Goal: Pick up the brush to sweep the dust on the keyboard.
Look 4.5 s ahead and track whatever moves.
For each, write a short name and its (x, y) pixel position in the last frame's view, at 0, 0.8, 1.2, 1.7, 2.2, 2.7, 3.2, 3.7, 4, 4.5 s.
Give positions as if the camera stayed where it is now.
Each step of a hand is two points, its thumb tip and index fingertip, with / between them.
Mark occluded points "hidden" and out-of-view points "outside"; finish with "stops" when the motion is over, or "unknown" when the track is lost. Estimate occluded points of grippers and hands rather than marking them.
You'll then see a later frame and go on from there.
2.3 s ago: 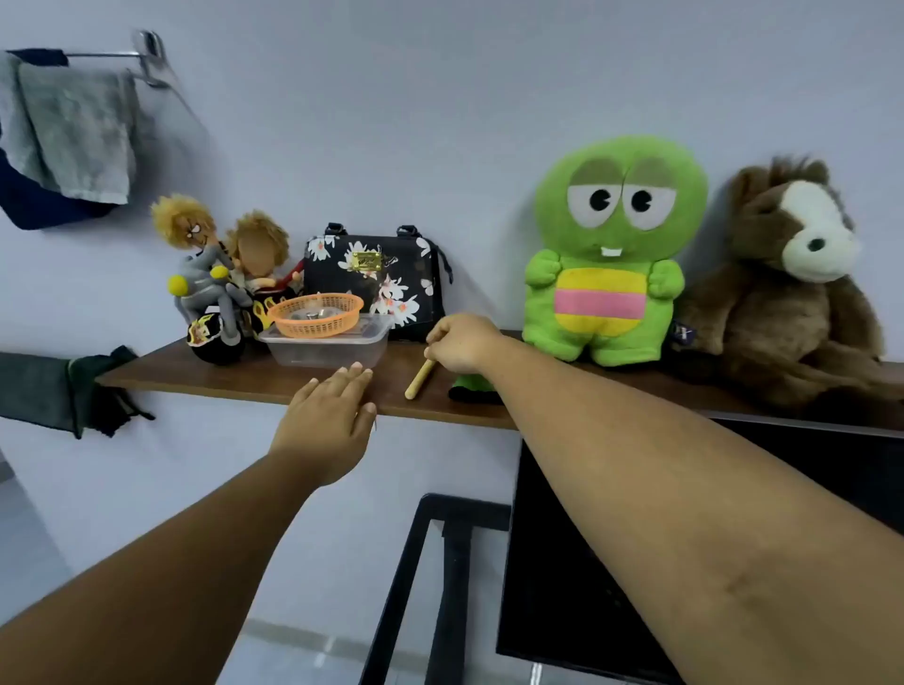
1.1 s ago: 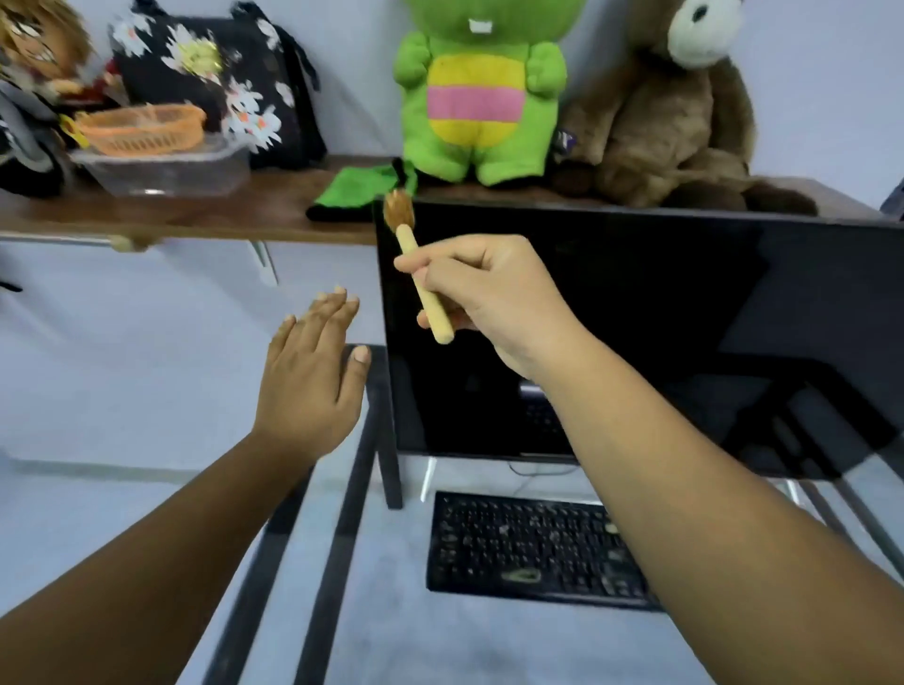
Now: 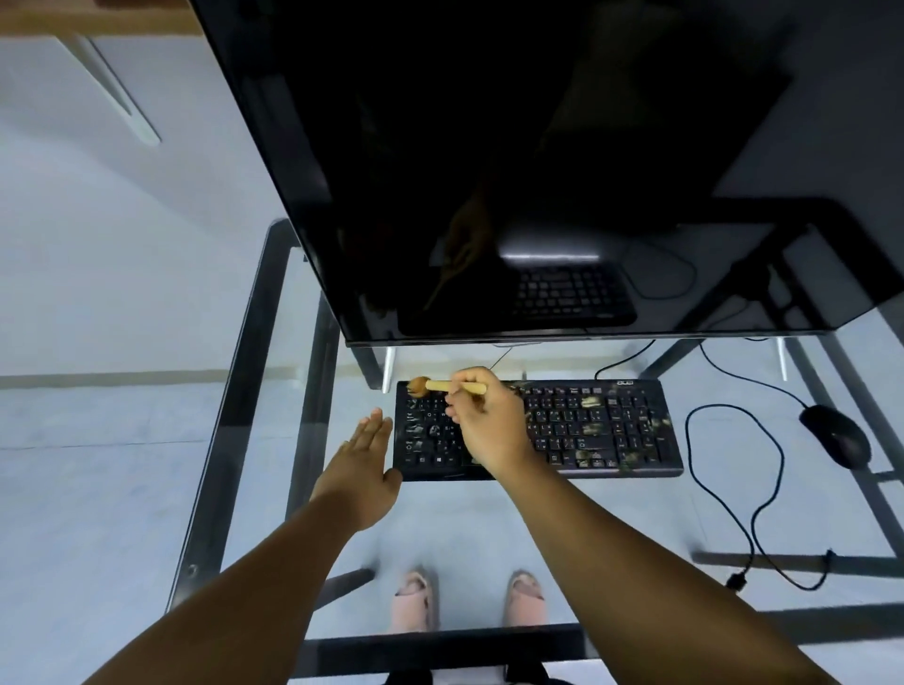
small wooden-handled brush: (445, 386) (483, 393) (533, 403) (589, 399) (622, 400) (687, 395) (670, 399) (690, 403) (682, 405) (588, 402)
left hand: (394, 462)/(384, 410) (394, 462)/(385, 413) (396, 458)/(381, 409) (493, 457)/(454, 390) (526, 452)/(488, 396) (566, 456)/(532, 398) (574, 455)/(537, 398) (572, 455)/(536, 400) (569, 454)/(530, 398) (491, 456)/(444, 393)
right hand: (457, 390)/(451, 386) (492, 402)/(484, 394) (544, 408)/(539, 402) (601, 407)/(595, 397) (637, 408)/(630, 398) (695, 400)/(697, 399) (688, 394)/(691, 407) (703, 406)/(705, 414) (696, 409)/(697, 415) (599, 399)/(604, 405)

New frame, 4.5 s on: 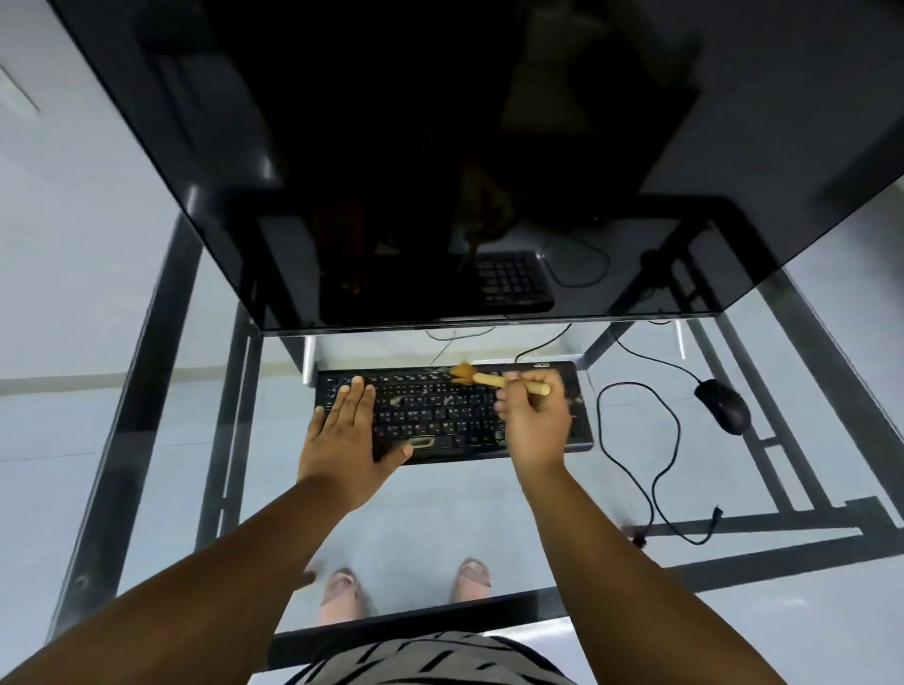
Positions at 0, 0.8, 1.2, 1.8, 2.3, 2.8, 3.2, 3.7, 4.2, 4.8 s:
small wooden-handled brush: (500, 381) (396, 404) (391, 429) (363, 460) (403, 450) (432, 422) (436, 405) (471, 420) (485, 399) (517, 414)
left hand: (409, 439)/(364, 380) (330, 470)/(301, 409) (329, 470)/(301, 409) (330, 474)/(302, 410) (327, 475)/(301, 410) (340, 465)/(308, 400) (351, 469)/(319, 406) (378, 461)/(345, 403) (412, 456)/(381, 399) (428, 457)/(399, 402)
right hand: (511, 378)/(514, 383) (402, 408)/(400, 408) (398, 429)/(397, 428) (377, 458)/(377, 459) (412, 443)/(412, 450) (439, 429)/(435, 427) (444, 410)/(435, 406) (480, 419)/(471, 420) (497, 402)/(488, 393) (526, 418)/(516, 412)

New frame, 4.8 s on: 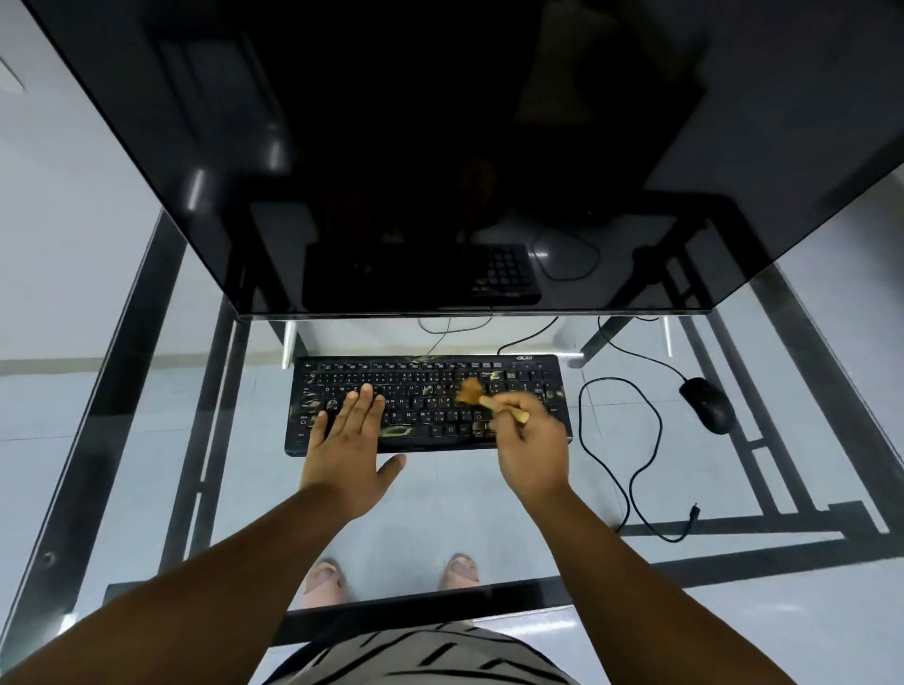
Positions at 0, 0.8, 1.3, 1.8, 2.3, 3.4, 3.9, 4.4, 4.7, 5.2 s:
small wooden-handled brush: (493, 404) (575, 385) (568, 408) (573, 432) (590, 443) (490, 434) (377, 438) (305, 470) (377, 456) (419, 452)
left hand: (402, 445)/(376, 389) (458, 445)/(434, 387) (468, 451)/(441, 393) (477, 459)/(451, 400) (477, 463)/(450, 403) (360, 489)/(310, 415) (313, 487)/(269, 423) (296, 489)/(270, 429) (295, 489)/(264, 427) (328, 472)/(300, 411)
right hand: (501, 409)/(491, 402) (577, 393)/(573, 383) (575, 416)/(567, 408) (588, 434)/(578, 428) (600, 450)/(591, 445) (498, 439)/(493, 429) (387, 452)/(380, 431) (317, 480)/(307, 462) (385, 466)/(377, 456) (425, 467)/(417, 452)

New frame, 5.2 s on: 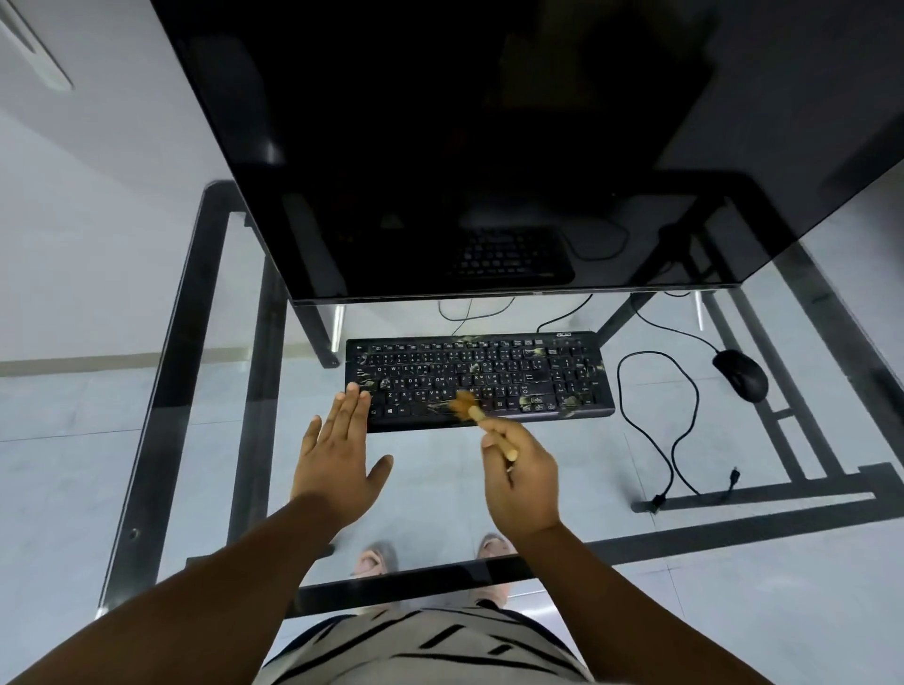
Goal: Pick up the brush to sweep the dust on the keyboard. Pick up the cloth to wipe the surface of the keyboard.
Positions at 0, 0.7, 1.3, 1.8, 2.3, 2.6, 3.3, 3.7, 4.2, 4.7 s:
small wooden-handled brush: (483, 421) (566, 417) (603, 422) (646, 431) (656, 392) (585, 395) (451, 470) (458, 473) stops
left hand: (389, 446)/(359, 389) (435, 447)/(409, 389) (480, 455)/(453, 396) (513, 450)/(488, 392) (507, 446)/(473, 389) (472, 436)/(439, 390) (374, 442)/(352, 399) (368, 432)/(345, 388) (254, 257)/(235, 194) outside
right hand: (489, 435)/(478, 423) (573, 432)/(563, 415) (613, 436)/(604, 425) (654, 441)/(647, 432) (668, 421)/(661, 416) (592, 434)/(597, 419) (486, 465)/(467, 460) (477, 456)/(465, 434) (389, 253)/(378, 216) outside

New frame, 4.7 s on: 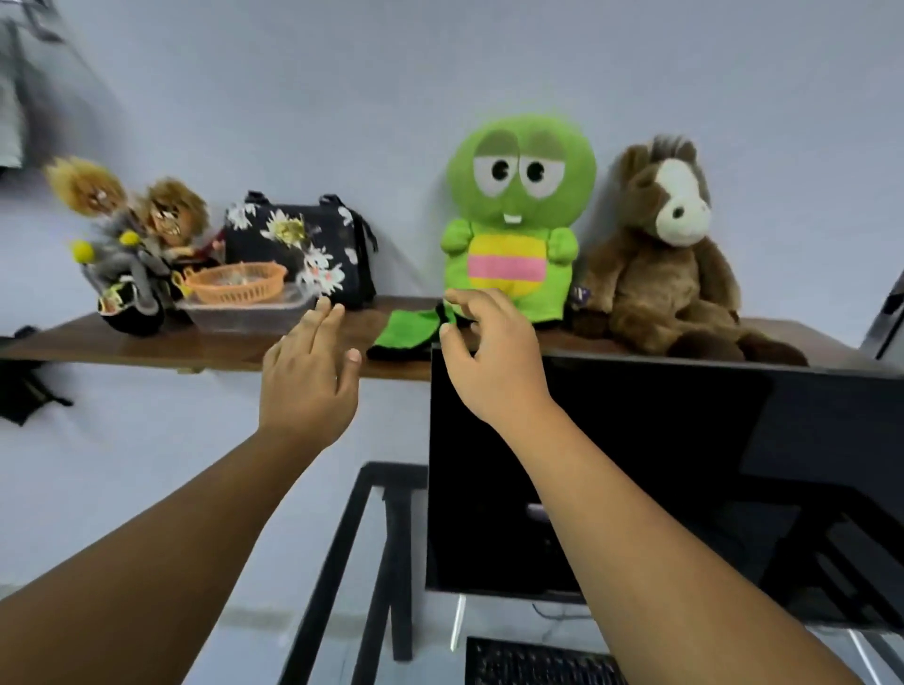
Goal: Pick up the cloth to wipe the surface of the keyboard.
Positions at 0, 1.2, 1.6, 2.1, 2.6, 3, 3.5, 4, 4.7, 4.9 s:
green cloth with black trim: (412, 331) (400, 284) (445, 234) (557, 469) (557, 659) (504, 651) (483, 646) (495, 671) (492, 670) outside
left hand: (351, 354)/(340, 310) (342, 322)/(333, 290) (385, 332)/(376, 286) (478, 551)/(468, 494) outside/(453, 639) outside/(459, 659) outside/(458, 656) outside/(452, 659) outside/(470, 630) outside/(470, 632)
right hand: (449, 326)/(446, 298) (400, 290)/(401, 276) (455, 263)/(452, 217) (566, 493)/(559, 441) outside/(553, 635) (517, 678)/(494, 637) (502, 667)/(471, 641) outside/(486, 683) outside/(481, 677) outside

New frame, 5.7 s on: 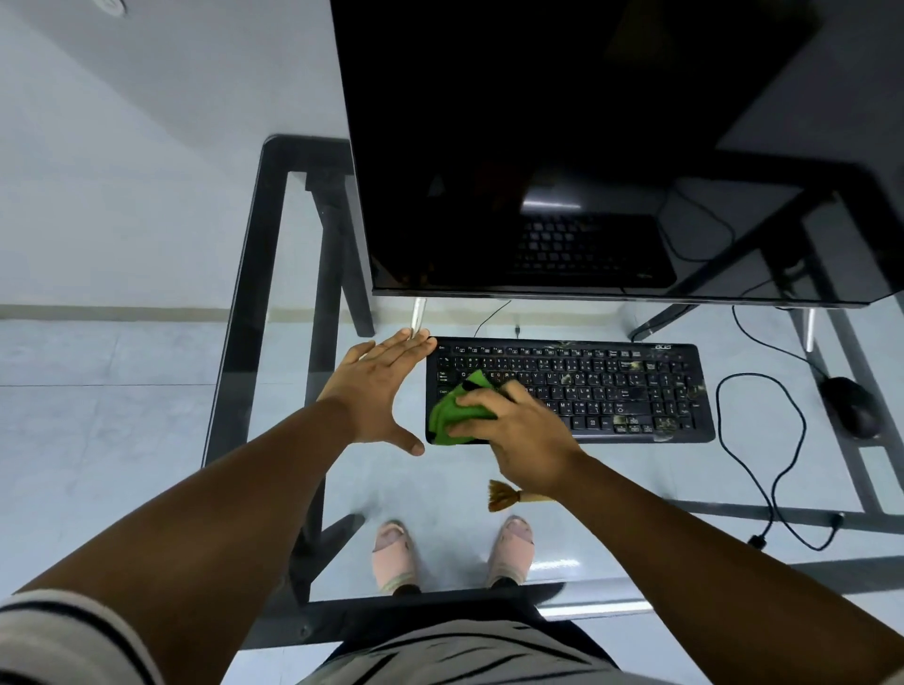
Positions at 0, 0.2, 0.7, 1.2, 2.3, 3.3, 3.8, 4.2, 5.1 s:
green cloth with black trim: (460, 408) (461, 411) (455, 427) (489, 426) (494, 360) (510, 352) (524, 354) (535, 354) (524, 374)
left hand: (428, 446)/(429, 334) (426, 446)/(429, 335) (422, 447)/(430, 335) (421, 451)/(431, 336) (453, 440)/(430, 329) (453, 440)/(430, 329) (454, 439)/(430, 329) (466, 438)/(437, 327) (463, 449)/(446, 329)
right hand: (500, 434)/(450, 427) (491, 438)/(447, 431) (491, 455)/(446, 452) (516, 445)/(482, 449) (513, 399)/(483, 354) (531, 389)/(504, 343) (546, 388)/(520, 345) (547, 393)/(526, 345) (537, 412)/(513, 370)

